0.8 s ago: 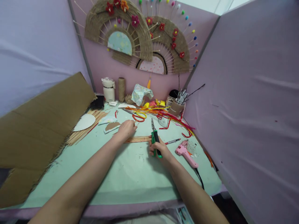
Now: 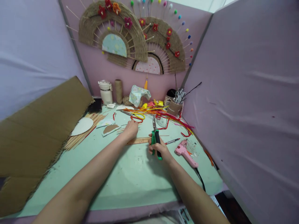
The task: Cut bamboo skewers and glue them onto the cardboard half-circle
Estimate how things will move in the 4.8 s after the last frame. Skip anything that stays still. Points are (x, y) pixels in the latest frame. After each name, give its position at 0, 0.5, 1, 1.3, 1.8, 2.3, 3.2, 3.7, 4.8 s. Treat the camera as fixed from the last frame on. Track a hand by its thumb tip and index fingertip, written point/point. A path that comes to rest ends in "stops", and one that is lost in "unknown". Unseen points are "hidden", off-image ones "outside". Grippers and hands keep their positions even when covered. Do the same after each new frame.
green and black pruning shears: (156, 137) (154, 137) (154, 138) (154, 138) (154, 138) (155, 138) (148, 143) stops
bamboo skewer: hidden hidden hidden hidden (136, 138) (133, 135) (135, 125) (137, 127) (136, 129)
left hand: (134, 126)/(137, 126) (132, 129)/(135, 126) (130, 127)/(133, 127) (127, 127)/(130, 128) (138, 135)/(140, 137) (136, 134)/(139, 135) (137, 125)/(138, 127) (139, 129)/(141, 130) (139, 130)/(142, 131)
right hand: (152, 146)/(151, 135) (151, 146)/(150, 136) (150, 147)/(149, 137) (151, 147)/(149, 137) (151, 147)/(150, 136) (151, 147)/(150, 136) (147, 155)/(142, 143) stops

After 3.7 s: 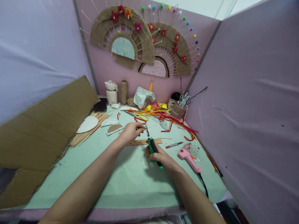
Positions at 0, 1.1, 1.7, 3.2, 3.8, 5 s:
green and black pruning shears: (152, 145) (152, 145) (161, 138) (161, 142) (158, 144) (166, 140)
bamboo skewer: (141, 128) (141, 130) (129, 127) hidden hidden hidden
short bamboo skewer piece: hidden hidden hidden hidden (149, 110) (171, 134)
left hand: (144, 129)/(145, 131) (143, 130)/(146, 132) (134, 125)/(137, 126) (145, 113)/(146, 114) (149, 111)/(149, 112) (163, 124)/(164, 124)
right hand: (151, 156)/(146, 144) (151, 157)/(147, 145) (156, 145)/(156, 139) (158, 152)/(153, 140) (159, 160)/(151, 144) (167, 153)/(157, 138)

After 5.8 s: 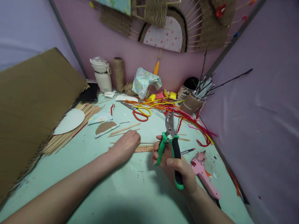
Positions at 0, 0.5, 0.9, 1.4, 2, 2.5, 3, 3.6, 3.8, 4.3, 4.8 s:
green and black pruning shears: (170, 144) (145, 162) (146, 161) (145, 161) (145, 162) (146, 163) (153, 153) (156, 154) (156, 154) (157, 154) (154, 156)
bamboo skewer: (138, 143) (129, 131) (131, 139) (131, 144) (130, 145) (130, 146) (116, 143) (122, 132) hidden hidden hidden
bamboo skewer: hidden hidden hidden hidden hidden hidden hidden hidden (139, 146) (135, 143) (134, 141)
left hand: (138, 139)/(138, 144) (126, 134)/(132, 131) (129, 139)/(136, 138) (130, 144)/(138, 142) (130, 144)/(138, 144) (131, 145)/(139, 146) (130, 137)/(134, 138) (130, 137)/(133, 139) (136, 142)/(136, 144) (134, 141)/(134, 146) (132, 140)/(133, 143)
right hand: (166, 161)/(159, 137) (150, 187)/(138, 165) (148, 185)/(140, 169) (147, 186)/(140, 172) (146, 185)/(140, 173) (145, 183)/(141, 172) (150, 166)/(146, 154) (152, 169)/(147, 155) (152, 169)/(147, 154) (153, 171)/(146, 154) (151, 174)/(144, 157)

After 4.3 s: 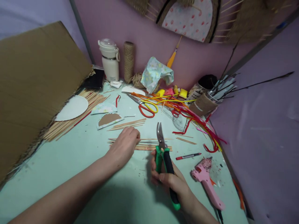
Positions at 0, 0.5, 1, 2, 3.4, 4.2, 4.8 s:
green and black pruning shears: (164, 157) (161, 158) (153, 163) (152, 162) (165, 153) (166, 155) (165, 156)
bamboo skewer: (139, 139) (138, 138) (135, 131) (136, 140) (120, 139) hidden hidden
left hand: (139, 138)/(138, 142) (136, 136)/(137, 139) (133, 133)/(141, 130) (135, 142)/(145, 140) (134, 135)/(138, 136) (139, 136)/(139, 138) (139, 137)/(140, 141)
right hand: (159, 175)/(152, 154) (157, 178)/(149, 157) (152, 186)/(143, 163) (151, 186)/(143, 167) (159, 166)/(155, 153) (161, 171)/(155, 153) (161, 175)/(154, 154)

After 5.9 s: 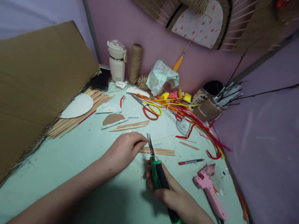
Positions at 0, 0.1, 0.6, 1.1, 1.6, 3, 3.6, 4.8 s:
green and black pruning shears: (156, 169) (156, 169) (156, 169) (156, 169) (156, 169) (169, 158) (172, 157) (162, 164)
bamboo skewer: (142, 143) (142, 143) (142, 144) (142, 144) (142, 144) (129, 131) hidden hidden
bamboo skewer: hidden hidden hidden hidden hidden hidden (146, 147) (138, 133)
left hand: (144, 141)/(148, 145) (144, 142)/(148, 145) (144, 142)/(148, 146) (145, 142)/(148, 147) (144, 143)/(148, 148) (136, 133)/(137, 136) (149, 144)/(147, 147) (140, 133)/(141, 134)
right hand: (156, 196)/(150, 177) (157, 196)/(149, 177) (156, 196)/(148, 174) (156, 196)/(147, 175) (156, 193)/(149, 175) (164, 170)/(158, 155) (167, 170)/(162, 151) (161, 184)/(151, 159)

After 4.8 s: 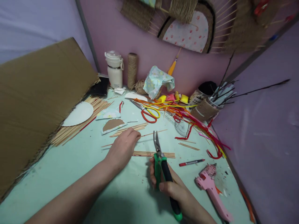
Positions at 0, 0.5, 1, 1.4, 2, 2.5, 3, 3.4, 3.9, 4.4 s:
green and black pruning shears: (161, 166) (157, 168) (157, 168) (157, 168) (180, 157) (179, 157) (178, 157) (177, 158) (180, 163) (177, 164)
bamboo skewer: (137, 137) (138, 135) (140, 132) (140, 133) (147, 148) (147, 150) (146, 151) hidden hidden hidden
small bunch of bamboo skewers: (146, 154) (146, 154) (146, 154) (146, 154) (146, 154) (146, 154) (148, 154) (145, 149) (134, 118) (150, 114)
left hand: (139, 136)/(140, 138) (139, 134)/(141, 136) (141, 137)/(140, 134) (141, 138)/(140, 135) (147, 147)/(149, 148) (143, 150)/(144, 153) (142, 151)/(144, 154) (139, 146)/(142, 150) (139, 127)/(140, 126) (144, 133)/(147, 131)
right hand: (160, 186)/(151, 162) (158, 192)/(147, 165) (159, 193)/(148, 167) (159, 193)/(148, 168) (177, 171)/(169, 148) (177, 172)/(169, 148) (176, 174)/(168, 150) (176, 175)/(168, 151) (181, 182)/(169, 152) (177, 185)/(166, 153)

